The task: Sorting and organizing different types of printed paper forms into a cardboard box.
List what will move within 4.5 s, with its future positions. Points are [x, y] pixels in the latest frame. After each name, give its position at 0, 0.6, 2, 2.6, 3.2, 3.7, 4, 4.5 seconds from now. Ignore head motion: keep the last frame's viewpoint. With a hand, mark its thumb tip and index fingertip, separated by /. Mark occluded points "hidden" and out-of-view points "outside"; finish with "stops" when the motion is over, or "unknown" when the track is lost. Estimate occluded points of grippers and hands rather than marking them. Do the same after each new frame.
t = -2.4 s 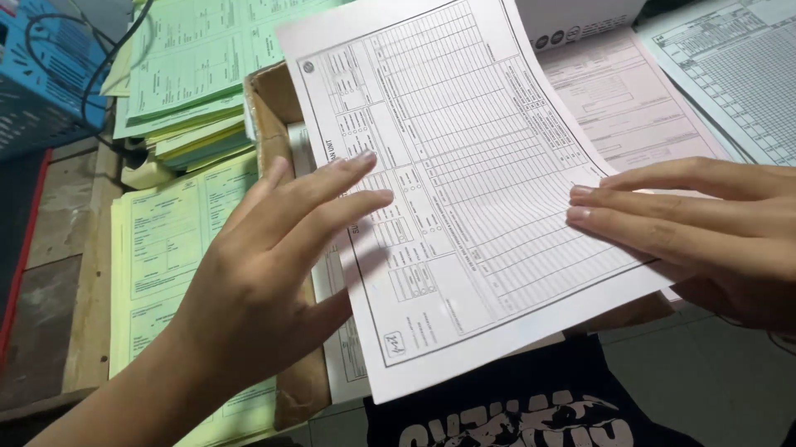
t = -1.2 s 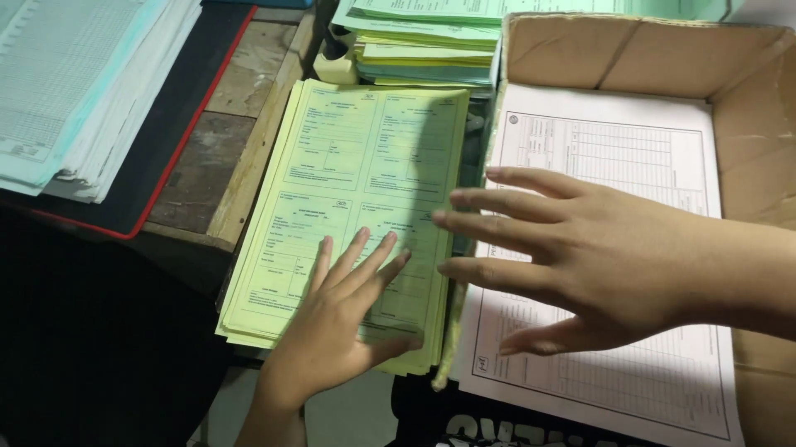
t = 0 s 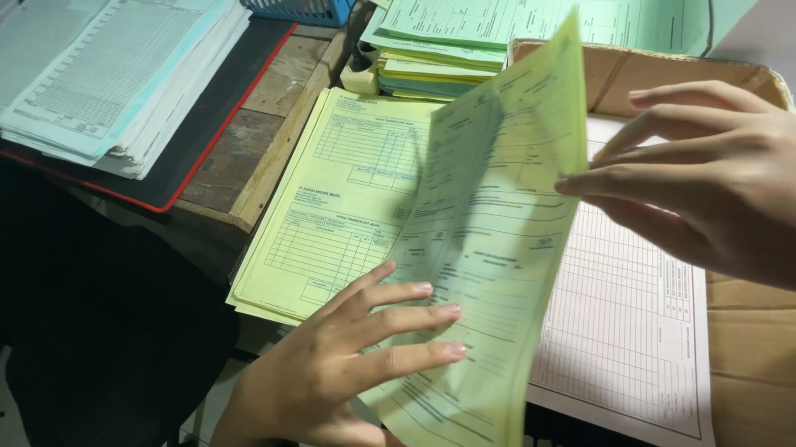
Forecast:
yellow four-panel form: [485, 242] [564, 270] [597, 267] [597, 267] [597, 267] [597, 267] hidden hidden
green four-panel form: [535, 21] [535, 21] [583, 17] [558, 40] [640, 127] [619, 233] [584, 251] [579, 240]
left hand: outside/[452, 354] [502, 383]/[494, 409] [485, 35]/[482, 39] [474, 57]/[488, 64] [504, 103]/[538, 69] [532, 329]/[496, 360] [471, 328]/[458, 354] [501, 410]/[532, 323]
right hand: [585, 202]/[563, 187] [725, 191]/[684, 141] [635, 214]/[624, 170] [721, 86]/[766, 60] [687, 262]/[681, 233] [627, 393]/[610, 364] [633, 432]/[611, 378] [716, 356]/[707, 287]

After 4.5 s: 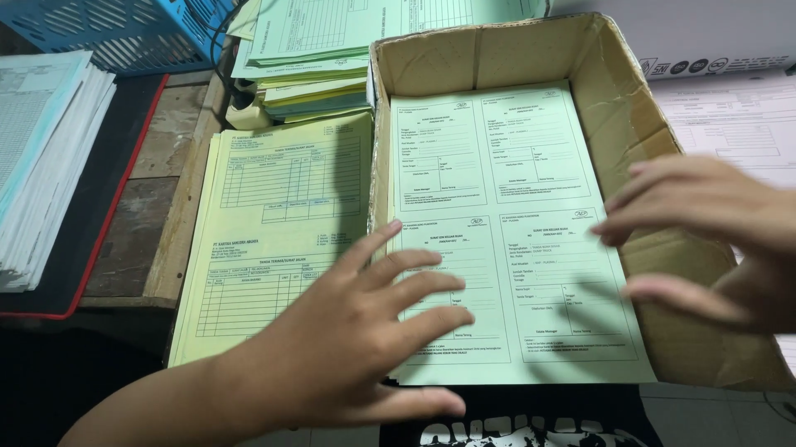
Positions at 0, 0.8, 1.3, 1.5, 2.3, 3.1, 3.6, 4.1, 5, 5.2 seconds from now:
green four-panel form: [504, 223] [504, 223] [504, 223] [504, 223] [504, 223] [480, 190] [476, 188] [483, 213] [477, 208] [477, 208]
cardboard box: [535, 199] [519, 202] [513, 195] stops
thick stack of mixed-color forms: [507, 248] [507, 248] [507, 248] [507, 248] [507, 248] [492, 252] [492, 253] [488, 276] [478, 239] [478, 239]
left hand: [451, 413]/[458, 317] [406, 380]/[359, 251] [397, 415]/[364, 285] [394, 371]/[418, 318] [437, 353]/[431, 356] [427, 277]/[437, 279] [425, 256]/[439, 270] [422, 352]/[427, 346] [417, 364]/[474, 302] [421, 368]/[479, 296]
right hand: [627, 290]/[603, 229] [633, 134]/[621, 117] [620, 330]/[572, 238] [618, 377]/[601, 300] [580, 390]/[549, 339] [578, 269]/[581, 294] [575, 264]/[589, 291] [570, 349]/[597, 355] [580, 384]/[576, 333] [581, 394]/[577, 346]

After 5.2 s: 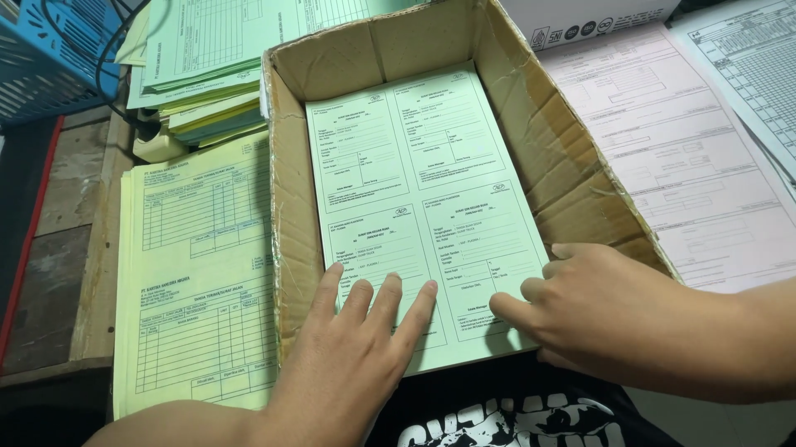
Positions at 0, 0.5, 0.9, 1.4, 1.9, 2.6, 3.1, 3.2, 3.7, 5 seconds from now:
white grid form: [752, 68] [752, 68] [752, 68] outside outside outside [630, 149] [488, 170] [376, 236] [436, 225]
left hand: [391, 365]/[431, 283] [508, 409]/[556, 283] [761, 297]/[706, 233] outside/[766, 156] [781, 142]/outside [713, 107]/[701, 96] [422, 298]/[416, 190] [383, 325]/[392, 268] [352, 386]/[353, 344] [276, 105]/[251, 81]
right hand: [541, 354]/[530, 310] [732, 279]/[690, 160] outside outside outside outside [668, 257]/[642, 237] [585, 272]/[575, 249] [524, 374]/[458, 308] [519, 134]/[487, 74]

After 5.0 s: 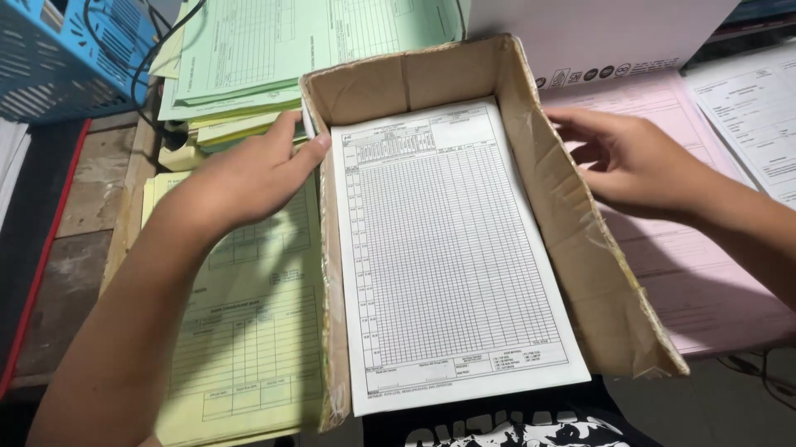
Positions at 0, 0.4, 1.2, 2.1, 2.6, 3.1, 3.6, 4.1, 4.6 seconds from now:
pink form with sections: [678, 230] [678, 230] [649, 165] [682, 204] [715, 184] [706, 206] [604, 199] [512, 227] [471, 246]
cardboard box: [473, 223] [503, 210] stops
left hand: [326, 136]/[297, 106] [499, 175]/[522, 88] [724, 301]/[697, 252] [663, 138]/[673, 137] [643, 189]/[676, 175] [663, 274]/[686, 268] [470, 300]/[500, 288] [422, 345]/[432, 331] [394, 360]/[398, 325]
right hand: [557, 177]/[528, 117] [607, 275]/[582, 214] [708, 294]/[678, 266] [765, 255]/[744, 204] [747, 186]/[691, 191] [790, 156]/[775, 139] [709, 123]/[704, 90] [582, 189]/[566, 123] [549, 263]/[529, 160]

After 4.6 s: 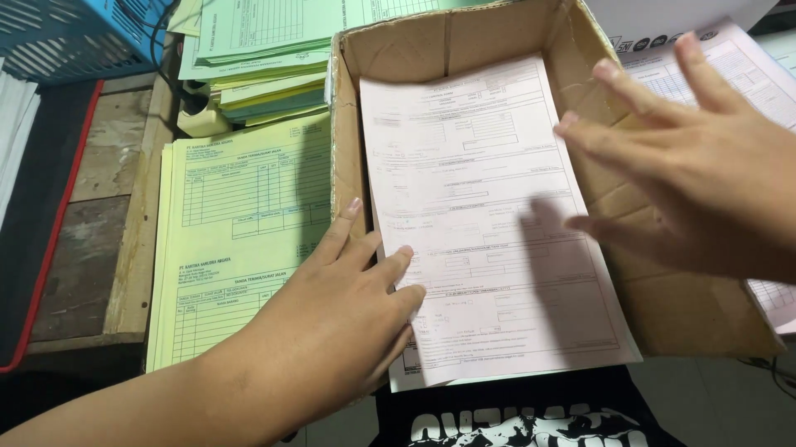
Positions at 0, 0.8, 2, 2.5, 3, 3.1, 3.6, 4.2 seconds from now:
yellow two-table form: [243, 255] [243, 255] [262, 266] [262, 227] [356, 153] [401, 137] [546, 223] [508, 203]
left hand: [399, 341]/[404, 306] [472, 370]/[456, 298] [300, 311]/[299, 263] [281, 377]/[230, 308] [282, 324]/[272, 326] [315, 327]/[315, 323] [466, 329]/[460, 363] [428, 322]/[427, 334]
right hand: [570, 243]/[552, 131] [587, 370]/[507, 264] [359, 166]/[315, 163] [308, 106]/[289, 111] [474, 40]/[442, 20] [527, 31]/[493, 7] [671, 163]/[613, 146] [616, 341]/[617, 305]

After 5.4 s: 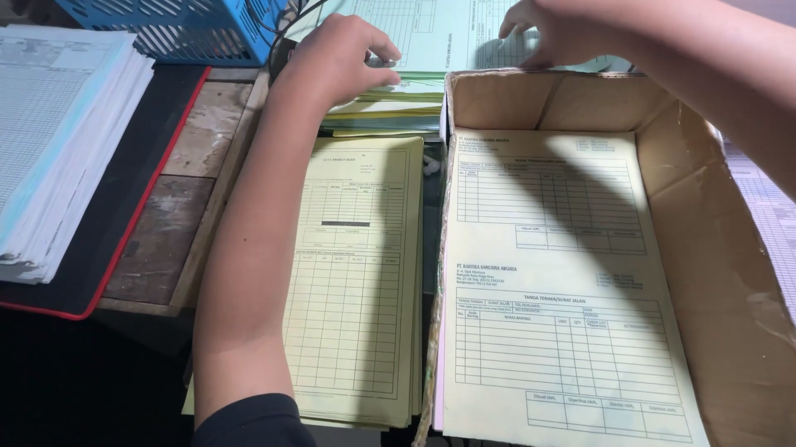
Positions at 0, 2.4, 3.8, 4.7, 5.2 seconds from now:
green two-table form: [454, 31] [600, 180] [551, 289] [552, 274] [565, 227]
thick stack of mixed-color forms: [562, 304] [562, 304] [562, 304] [555, 342] [578, 320]
left hand: [398, 81]/[395, 61] [445, 173]/[466, 108] [449, 410]/[435, 393] [483, 375]/[481, 383] [512, 366]/[482, 300]
right hand: [522, 73]/[507, 37] [767, 295]/[753, 261] outside/[597, 401] [633, 425]/[577, 371] [662, 392]/[659, 365]

